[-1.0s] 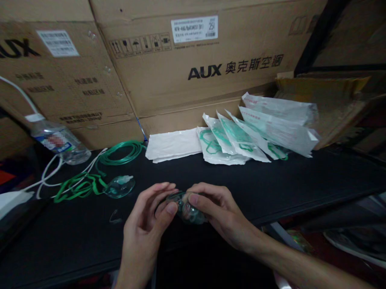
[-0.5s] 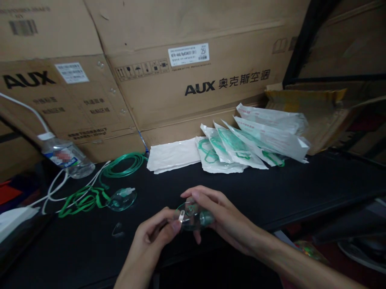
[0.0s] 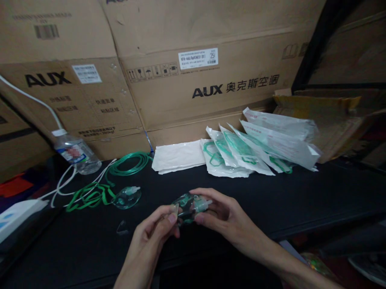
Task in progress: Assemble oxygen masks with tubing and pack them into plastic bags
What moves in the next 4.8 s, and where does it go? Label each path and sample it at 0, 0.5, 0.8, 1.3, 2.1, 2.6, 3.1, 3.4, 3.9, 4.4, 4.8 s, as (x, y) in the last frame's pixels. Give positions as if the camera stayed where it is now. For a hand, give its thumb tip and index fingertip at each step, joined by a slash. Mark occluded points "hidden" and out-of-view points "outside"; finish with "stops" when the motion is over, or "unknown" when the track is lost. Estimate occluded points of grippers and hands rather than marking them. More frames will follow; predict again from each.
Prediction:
clear green oxygen mask: (188, 209) (189, 218) (187, 219) (187, 221) (211, 218) (223, 212) (222, 213) (223, 212) (213, 188) stops
green elastic strap: (95, 195) (95, 195) (95, 195) (104, 191) (157, 178) (166, 207) (165, 209) (165, 210) (169, 215) (183, 190) (187, 196)
left hand: (178, 211)/(184, 215) (185, 224)/(190, 228) (103, 188)/(98, 200) (108, 189)/(99, 199) (151, 175)/(150, 187) (159, 211)/(159, 208) (176, 180)/(178, 178) (184, 179)/(188, 182) (195, 171)/(195, 171) (196, 185)/(198, 183) (203, 191)/(203, 191)
right hand: (193, 220)/(188, 196) (189, 230)/(186, 210) (187, 229)/(186, 209) (188, 233)/(185, 212) (212, 221)/(206, 206) (223, 212)/(215, 203) (225, 214)/(217, 205) (226, 213)/(217, 204) (216, 180)/(212, 185) (216, 184)/(206, 188) (215, 186)/(208, 189)

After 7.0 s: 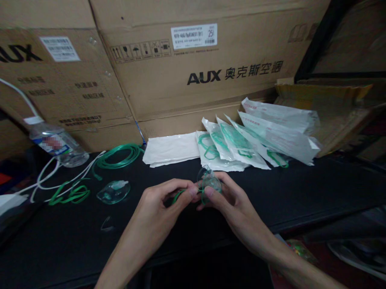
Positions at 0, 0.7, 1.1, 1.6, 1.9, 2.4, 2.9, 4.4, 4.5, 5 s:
clear green oxygen mask: (208, 182) (210, 184) (206, 185) (203, 192) (204, 196) (204, 201) (187, 196) (200, 193) stops
green elastic strap: (179, 195) (178, 195) (187, 194) (184, 195) (188, 201) (191, 203) (188, 192) (169, 243) (175, 244) (177, 245)
left hand: (196, 191)/(200, 196) (195, 193)/(199, 198) (197, 198)/(201, 188) (198, 199)/(202, 187) (202, 205)/(207, 191) (203, 206)/(211, 193) (184, 197)/(188, 187) (181, 188)/(182, 187) (183, 189)/(187, 186) (182, 189)/(185, 190)
right hand: (204, 189)/(203, 183) (204, 191)/(204, 185) (202, 193)/(201, 190) (205, 199)/(209, 187) (204, 196)/(201, 195) (206, 197)/(201, 198) (217, 187)/(214, 191) (199, 205)/(197, 192) stops

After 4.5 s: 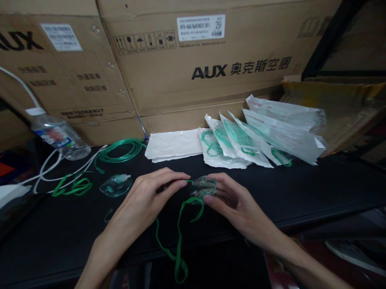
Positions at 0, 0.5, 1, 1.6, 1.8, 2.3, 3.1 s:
clear green oxygen mask: (204, 188) (203, 189) (201, 199) (199, 214) (199, 218) (186, 211) (215, 178)
green elastic strap: (179, 237) (181, 238) (173, 242) (178, 248) (179, 250) (171, 239) (181, 202)
left hand: (187, 184)/(191, 181) (185, 183)/(188, 185) (188, 190)/(194, 186) (196, 211)/(199, 198) (197, 213)/(198, 201) (184, 208)/(183, 201) (167, 206)/(172, 198)
right hand: (204, 199)/(203, 186) (204, 200)/(203, 185) (200, 212)/(196, 191) (199, 207)/(195, 201) (196, 207)/(194, 209) (214, 195)/(213, 198) (214, 176)/(216, 164)

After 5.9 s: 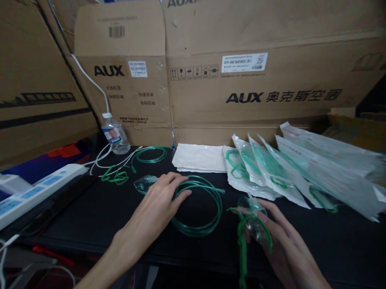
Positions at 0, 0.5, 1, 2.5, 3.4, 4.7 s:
clear green oxygen mask: (253, 218) (249, 218) (245, 217) (233, 199) (234, 197) (230, 198)
green elastic strap: (242, 245) (241, 241) (240, 238) (248, 250) (259, 255) (247, 247)
coiled green tubing: (197, 206) (199, 216) (201, 217) (195, 217) (197, 220) (186, 211)
left hand: (188, 191)/(190, 180) (205, 188)/(212, 188) (217, 195)/(216, 187) (216, 188)/(216, 194) (218, 196)/(219, 199) (187, 196)/(185, 177)

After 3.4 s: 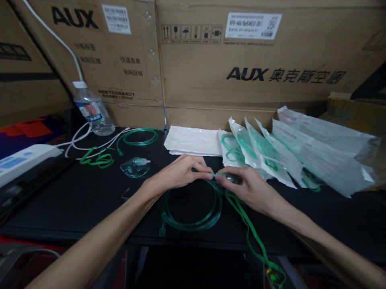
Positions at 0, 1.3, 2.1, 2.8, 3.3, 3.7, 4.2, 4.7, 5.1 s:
clear green oxygen mask: (230, 179) (226, 180) (234, 160) (220, 149) (238, 135) (235, 138) (234, 142) stops
green elastic strap: (252, 231) (241, 225) (223, 196) (215, 198) (212, 165) (223, 177) (223, 174) (227, 187) (224, 184)
coiled green tubing: (192, 202) (181, 193) (198, 161) (200, 146) (216, 124) (217, 133) (222, 126) (215, 132) (218, 130)
left hand: (213, 178)/(214, 181) (180, 178)/(178, 159) (194, 131)/(190, 137) (194, 118)/(194, 121) (202, 128)/(203, 137) (208, 133)/(207, 157) (208, 139)/(215, 140) (216, 149)/(205, 162) (216, 139)/(206, 157)
right hand: (216, 178)/(214, 185) (212, 172)/(212, 180) (213, 144)/(212, 155) (205, 153)/(205, 151) (224, 128)/(227, 127) (235, 117)/(231, 130) (235, 124)/(235, 129) (224, 137)/(224, 137) (226, 131)/(218, 132)

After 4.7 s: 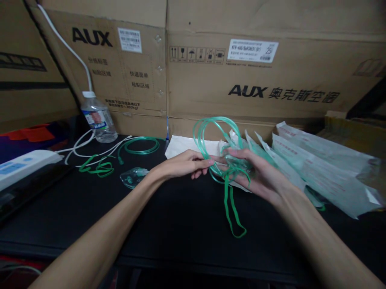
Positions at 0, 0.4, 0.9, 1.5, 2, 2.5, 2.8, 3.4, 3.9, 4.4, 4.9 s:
clear green oxygen mask: (235, 161) (235, 159) (230, 160) (224, 163) (248, 152) (239, 162) (232, 164) (254, 152) (270, 155) (367, 234) outside
green elastic strap: (230, 205) (227, 201) (217, 200) (211, 199) (231, 170) (214, 159) (224, 169) (249, 160) (262, 163) (362, 264) outside
coiled green tubing: (218, 146) (221, 145) (214, 141) (210, 138) (234, 130) (209, 146) (209, 147) (241, 132) (249, 126) (290, 190) (300, 276)
white plastic packaging bag: (187, 147) (187, 147) (187, 147) (187, 147) (187, 147) (187, 147) (187, 147) (197, 149) (195, 144) (197, 197) (199, 191)
left hand: (219, 163)/(207, 176) (219, 154)/(209, 171) (207, 147)/(212, 153) (219, 144)/(222, 155) (241, 190)/(236, 181) (213, 147)/(218, 145) (219, 162)/(235, 142) (184, 143)/(180, 145) (169, 132)/(166, 138) outside (202, 240)/(204, 215)
right hand: (227, 152)/(227, 151) (229, 146)/(220, 146) (229, 142)/(219, 145) (217, 147)/(217, 143) (252, 128)/(248, 134) (226, 145)/(224, 145) (221, 148)/(219, 142) (255, 132)/(254, 135) (273, 124)/(267, 133) (349, 196)/(326, 195) (358, 286)/(312, 249)

